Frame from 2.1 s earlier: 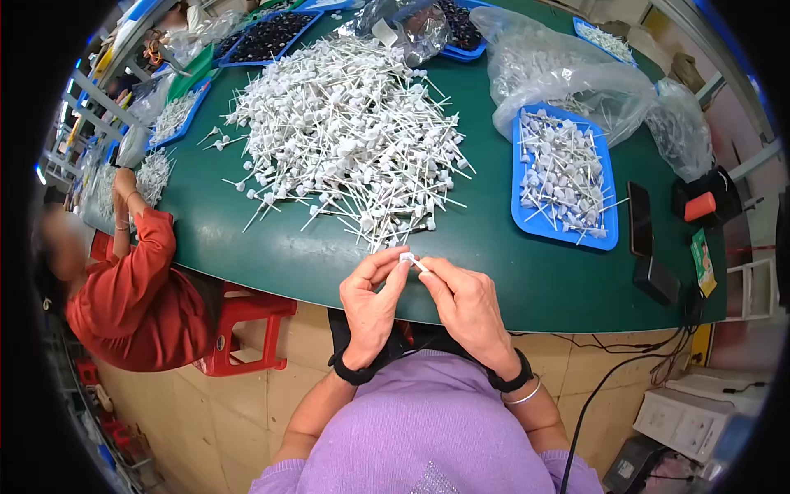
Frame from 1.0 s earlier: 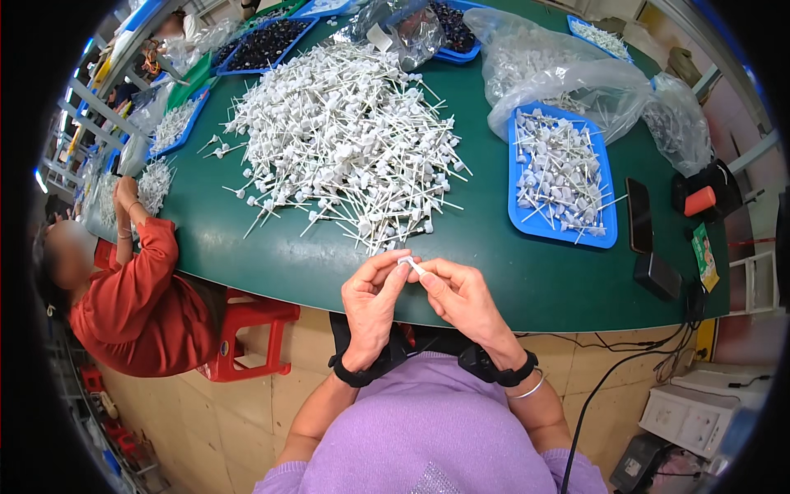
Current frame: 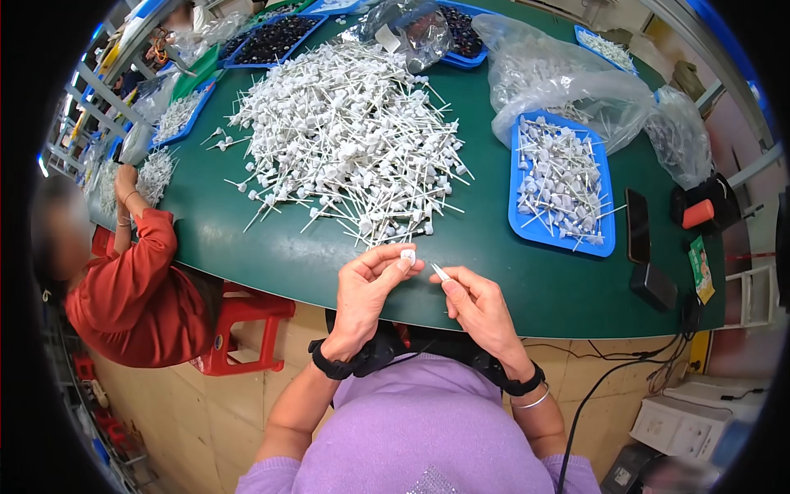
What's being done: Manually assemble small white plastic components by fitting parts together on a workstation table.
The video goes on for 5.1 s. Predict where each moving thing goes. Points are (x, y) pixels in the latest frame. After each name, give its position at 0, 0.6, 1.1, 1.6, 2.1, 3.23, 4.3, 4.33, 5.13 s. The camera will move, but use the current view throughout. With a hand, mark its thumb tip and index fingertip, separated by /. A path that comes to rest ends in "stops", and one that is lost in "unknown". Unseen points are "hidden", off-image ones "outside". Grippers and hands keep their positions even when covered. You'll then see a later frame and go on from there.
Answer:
white-tipped tweezers: (443, 277) (482, 286) (456, 288) (444, 271) (429, 278) stops
white plastic stemmed component: hidden hidden hidden (426, 267) (416, 275) (415, 275) (415, 274) (415, 275) (409, 267)
left hand: (406, 262)/(411, 247) (563, 179)/(557, 145) (414, 236)/(413, 230) (418, 276)/(420, 263) (415, 286)/(416, 268) (414, 287)/(414, 269) (413, 285)/(416, 261) (413, 284)/(416, 262) (407, 273)/(410, 258)
right hand: (444, 280)/(431, 279) (481, 292)/(469, 290) (454, 293)/(445, 290) (448, 283)/(446, 261) (441, 293)/(432, 269) (437, 295)/(431, 272) (436, 287)/(436, 276) (436, 287)/(435, 277) (430, 286)/(426, 280)

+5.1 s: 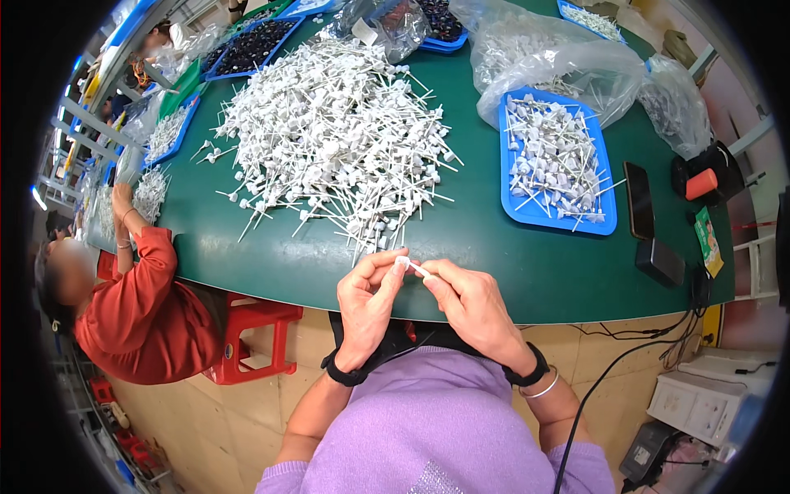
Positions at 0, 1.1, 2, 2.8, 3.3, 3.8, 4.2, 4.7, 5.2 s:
white-tipped tweezers: (423, 273) (419, 268) (422, 269) (423, 274) (422, 268) (414, 263) (421, 263) (477, 273) (503, 265)
white plastic stemmed component: (402, 262) (403, 259) (404, 257) (408, 263) (400, 254) (399, 255) (402, 256) (422, 256) hidden
left hand: (400, 268)/(402, 252) (404, 266)/(399, 252) (403, 264)/(400, 251) (405, 269)/(404, 255) (399, 257)/(400, 242) (400, 260)/(399, 247) (403, 262)/(402, 246) (430, 251)/(432, 239) (388, 239)/(394, 227)
right hand: (424, 280)/(420, 274) (424, 280)/(421, 260) (426, 275)/(421, 257) (425, 272)/(413, 281) (429, 279)/(427, 262) (422, 277)/(416, 254) (431, 276)/(429, 261) (479, 277)/(482, 269) (504, 269)/(502, 268)

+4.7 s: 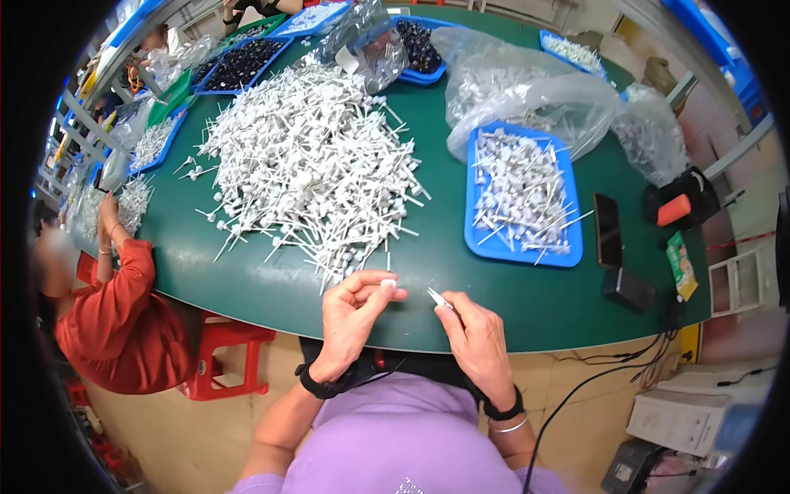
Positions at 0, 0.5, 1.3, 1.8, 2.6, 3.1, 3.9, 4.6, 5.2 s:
white-tipped tweezers: (442, 303) (469, 296) (414, 311) (373, 310) (369, 311) (371, 310) (371, 314) (369, 306) (373, 301)
white plastic stemmed component: hidden hidden hidden (352, 288) (360, 302) (361, 303) (359, 306) (361, 298) (360, 291)
left hand: (397, 281)/(400, 270) (357, 267)/(364, 257) (334, 282)/(338, 276) (349, 298)/(346, 288) (358, 316)/(360, 295) (361, 314)/(361, 294) (358, 311)/(362, 291) (354, 305)/(356, 285) (358, 297)/(359, 282)
right hand: (444, 307)/(447, 299) (469, 299)/(467, 299) (410, 317)/(413, 304) (375, 319)/(373, 296) (377, 321)/(370, 304) (379, 320)/(375, 304) (376, 317)/(373, 313) (376, 314)/(373, 308) (377, 309)/(380, 300)

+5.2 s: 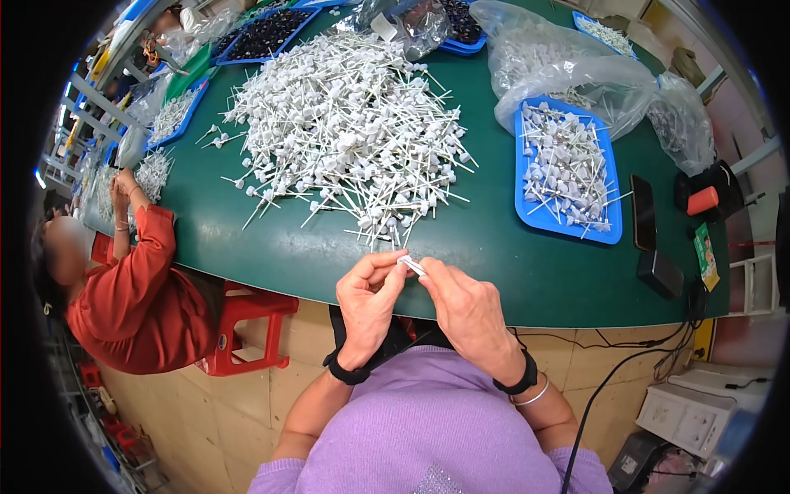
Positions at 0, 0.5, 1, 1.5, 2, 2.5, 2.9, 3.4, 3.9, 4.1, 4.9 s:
right hand: (424, 280)/(428, 270) (426, 279)/(428, 269) (426, 278)/(428, 266) (425, 272)/(421, 266) (432, 270)/(411, 287) (429, 272)/(412, 282) (430, 274)/(413, 286) (432, 278)/(419, 280) (429, 278)/(428, 268) (429, 280)/(426, 268) (438, 282)/(433, 268)

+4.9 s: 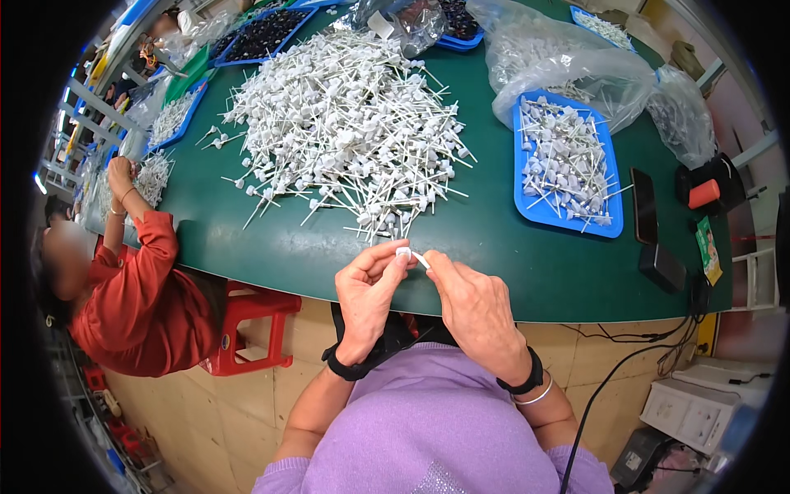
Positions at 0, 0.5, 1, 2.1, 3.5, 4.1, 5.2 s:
white-tipped tweezers: (425, 263) (423, 261) (424, 262) (499, 263) (424, 273) (421, 273) (418, 280)
left hand: (403, 257)/(404, 241) (406, 259)/(406, 244) (408, 260)/(408, 244) (380, 237)/(386, 231) (410, 279)/(411, 257) (408, 279)/(408, 261) (400, 277)/(402, 260)
right hand: (438, 277)/(432, 264) (438, 277)/(432, 262) (441, 280)/(436, 261) (494, 273)/(497, 255) (435, 288)/(426, 263) (435, 287)/(425, 264) (421, 280)/(411, 291)

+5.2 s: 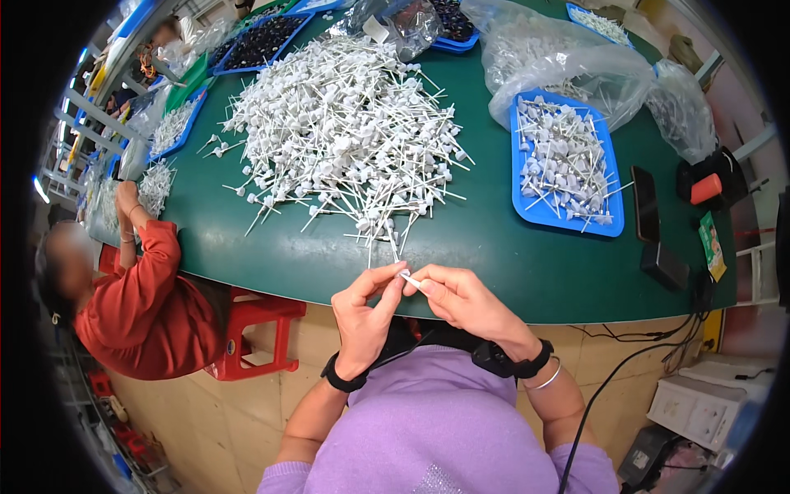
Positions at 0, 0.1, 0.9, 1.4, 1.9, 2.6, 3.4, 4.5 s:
left hand: (398, 282)/(399, 265) (395, 281)/(396, 264) (399, 274)/(394, 254) (403, 275)/(397, 257) (404, 274)/(399, 257) (403, 274)/(399, 254) (401, 276)/(400, 260) (398, 265)/(400, 246)
right hand: (419, 284)/(409, 295) (421, 281)/(408, 301) (423, 285)/(425, 271) (426, 284)/(425, 270) (429, 287)/(425, 265) (429, 284)/(424, 269) (426, 277)/(412, 281) (433, 286)/(430, 275)

